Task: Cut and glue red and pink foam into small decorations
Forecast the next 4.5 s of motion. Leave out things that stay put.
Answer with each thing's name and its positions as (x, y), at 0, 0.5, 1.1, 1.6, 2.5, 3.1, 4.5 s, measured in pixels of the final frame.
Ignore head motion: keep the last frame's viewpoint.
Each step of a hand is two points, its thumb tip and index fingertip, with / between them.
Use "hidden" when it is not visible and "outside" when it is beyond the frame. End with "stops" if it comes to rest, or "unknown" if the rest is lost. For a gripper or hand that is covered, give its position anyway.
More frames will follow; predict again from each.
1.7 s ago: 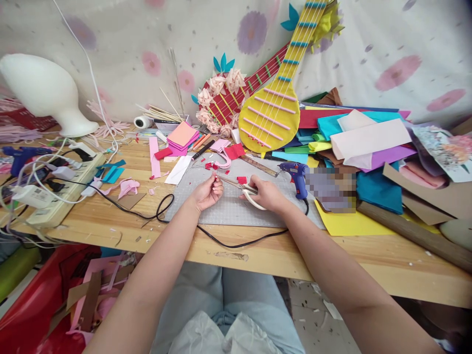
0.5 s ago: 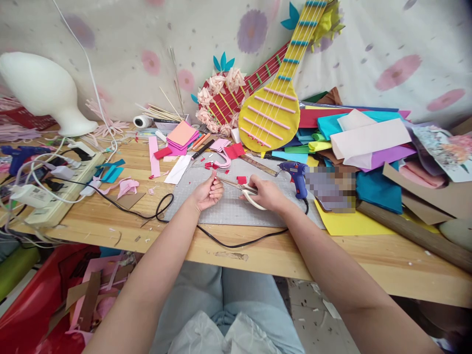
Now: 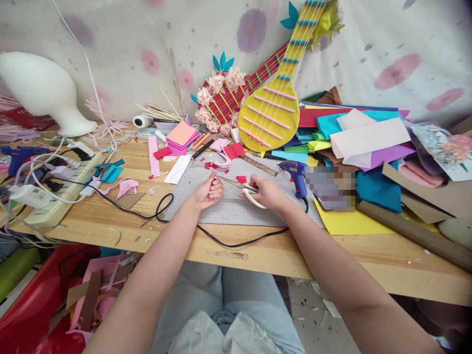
white-handled scissors: (245, 189) (245, 190) (245, 189) (245, 189) (245, 189) (246, 188) (264, 177)
tiny red foam piece: (215, 173) (215, 174) (215, 173) (215, 174) (214, 173) (215, 173) (227, 174)
left hand: (215, 170)/(213, 183) (216, 170)/(213, 185) (217, 169)/(212, 185) (216, 169)/(212, 186) (216, 169)/(213, 184) (217, 169)/(215, 184) (236, 184)/(232, 183)
right hand: (241, 195)/(251, 190) (240, 197)/(250, 190) (241, 197)/(252, 190) (240, 197)/(251, 190) (240, 197)/(252, 190) (241, 196)/(254, 190) (237, 188)/(235, 190)

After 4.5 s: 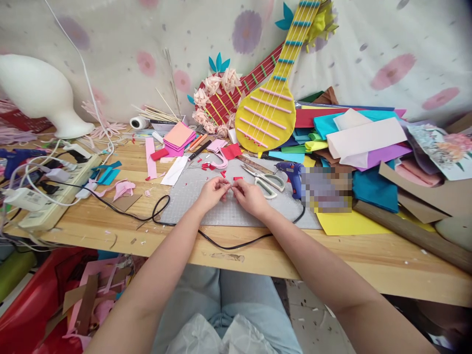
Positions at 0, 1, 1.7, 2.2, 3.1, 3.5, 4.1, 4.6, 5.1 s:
curved pink foam strip: (221, 159) (221, 159) (221, 159) (221, 159) (221, 159) (221, 159) (223, 163) (230, 154) (235, 157)
left hand: (233, 185)/(228, 185) (217, 174)/(215, 185) (199, 158)/(189, 147) (197, 160)/(197, 149) (198, 164)/(200, 152) (199, 162)/(199, 154) (194, 167)/(196, 172) (187, 167)/(188, 171) (204, 160)/(203, 153)
right hand: (233, 189)/(232, 191) (235, 183)/(235, 186) (231, 184)/(233, 187) (235, 184)/(238, 191) (234, 184)/(239, 192) (235, 185)/(238, 191) (228, 171)/(223, 163) (239, 147)/(235, 143) (249, 159)/(245, 150)

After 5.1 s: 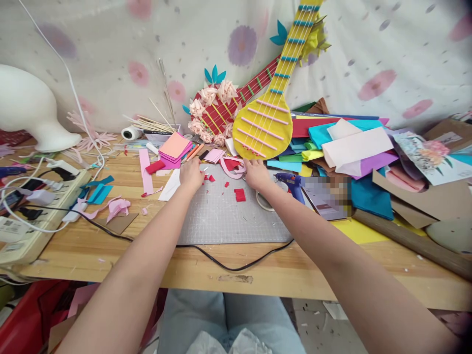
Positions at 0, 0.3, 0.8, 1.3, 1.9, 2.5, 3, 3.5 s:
folded red foam strip: (240, 195) (240, 195) (240, 195) (240, 195) (240, 198) (232, 200) (231, 199) (235, 197)
left hand: (203, 172)/(202, 165) (209, 176)/(209, 165) (207, 175)/(211, 171) (204, 178)/(209, 171) (196, 143)/(198, 140) (233, 195)/(229, 199) (222, 197)/(219, 198) (222, 199)/(220, 195)
right hand: (248, 170)/(244, 160) (235, 180)/(233, 175) (238, 181)/(238, 178) (250, 181)/(246, 179) (239, 194)/(240, 193) (235, 193)/(239, 184) (233, 198)/(236, 188) (236, 198)/(237, 183)

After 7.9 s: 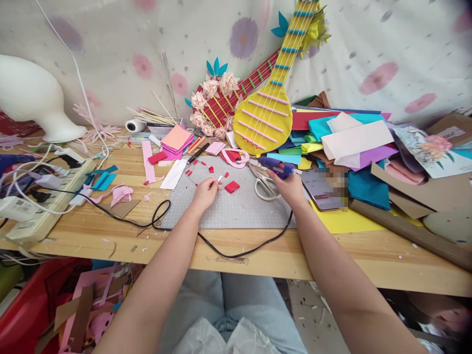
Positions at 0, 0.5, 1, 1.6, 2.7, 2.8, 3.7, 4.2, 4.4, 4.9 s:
blue hot glue gun: (280, 167) (288, 170) stops
small white stick: (220, 178) (217, 176) (211, 172) (219, 176) (229, 180) (229, 180) (229, 182) (228, 184) stops
left hand: (218, 182)/(222, 184) (215, 181)/(219, 182) (210, 178)/(214, 179) (218, 181)/(222, 179) (224, 187)/(227, 186) (224, 187)/(228, 186) (226, 187)/(230, 184) (227, 185)/(229, 183) (226, 185)/(228, 183) (216, 176)/(218, 178)
right hand: (267, 171)/(271, 175) (279, 173)/(293, 168) (243, 188)/(230, 184) (236, 186)/(237, 178) (234, 179)/(234, 181) (234, 179)/(234, 181) (231, 178)/(235, 181) (229, 181)/(233, 181) (229, 181)/(232, 182) (228, 183)/(231, 184)

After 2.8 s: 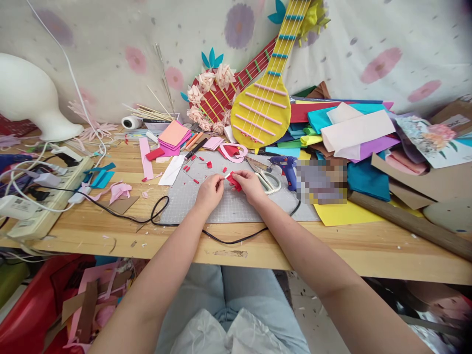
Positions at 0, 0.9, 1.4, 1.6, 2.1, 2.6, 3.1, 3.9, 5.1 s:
folded red foam strip: (235, 182) (236, 186) (234, 187) (233, 188) (232, 189) (234, 193) (230, 186) stops
small white stick: (227, 175) (227, 177) (225, 178) (225, 178) (224, 180) (223, 186) (223, 183) hidden hidden
left hand: (222, 182)/(226, 180) (224, 182)/(228, 179) (225, 180)/(227, 178) (224, 180)/(226, 178) (214, 171)/(216, 173) (224, 185)/(217, 181) (225, 180)/(213, 179) stops
right hand: (231, 174)/(232, 175) (229, 173)/(233, 175) (227, 175)/(231, 176) (226, 176)/(230, 176) (226, 178)/(228, 179) (223, 182)/(225, 183) (224, 179)/(226, 173) stops

